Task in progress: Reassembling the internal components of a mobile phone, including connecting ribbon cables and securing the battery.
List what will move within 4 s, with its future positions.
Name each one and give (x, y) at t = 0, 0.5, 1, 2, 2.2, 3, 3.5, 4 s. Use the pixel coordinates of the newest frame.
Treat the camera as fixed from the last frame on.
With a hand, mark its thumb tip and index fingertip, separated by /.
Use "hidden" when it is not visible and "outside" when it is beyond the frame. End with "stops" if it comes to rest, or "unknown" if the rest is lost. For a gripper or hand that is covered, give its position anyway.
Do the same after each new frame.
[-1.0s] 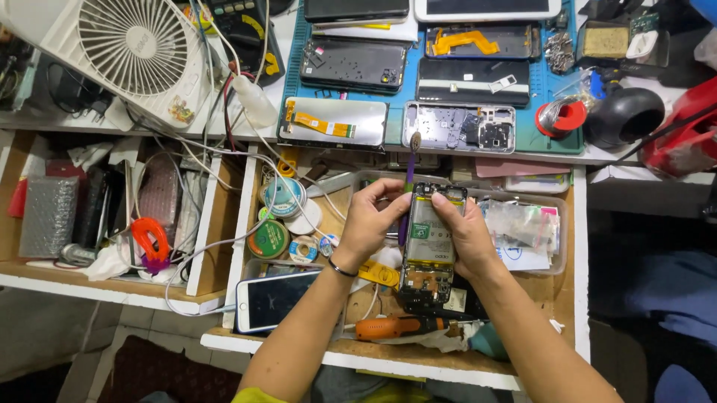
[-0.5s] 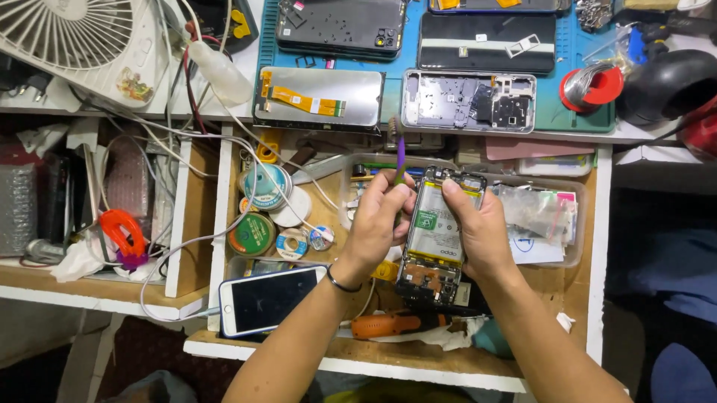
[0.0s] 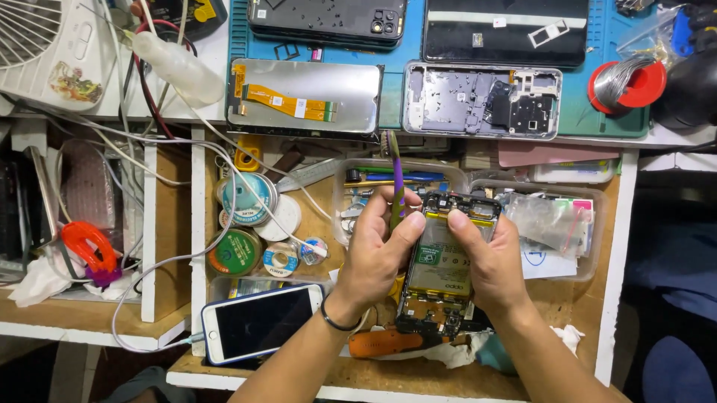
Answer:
opened phone chassis with exposed battery: (446, 264) (445, 259) (444, 261) (535, 216) (529, 220) (565, 213) (554, 220) (540, 213)
purple and green toothbrush: (397, 185) (397, 187) (396, 188) (507, 196) (497, 198) (535, 188) (524, 197) (510, 192)
thin white cable: (369, 313) (369, 313) (369, 313) (369, 313) (369, 313) (369, 313) (376, 320) (399, 373)
left hand: (420, 217)/(419, 201) (417, 214)/(422, 200) (419, 215)/(415, 198) (375, 206)/(400, 188) (326, 217)/(346, 202) (354, 261)/(367, 254) (389, 303)/(398, 283) (435, 340)/(425, 315)
right hand: (451, 213)/(439, 215) (446, 214)/(437, 216) (446, 210)/(437, 210) (584, 187)/(580, 162) (576, 187)/(567, 169) (633, 183)/(610, 173) (616, 189)/(599, 180) (593, 177)/(581, 160)

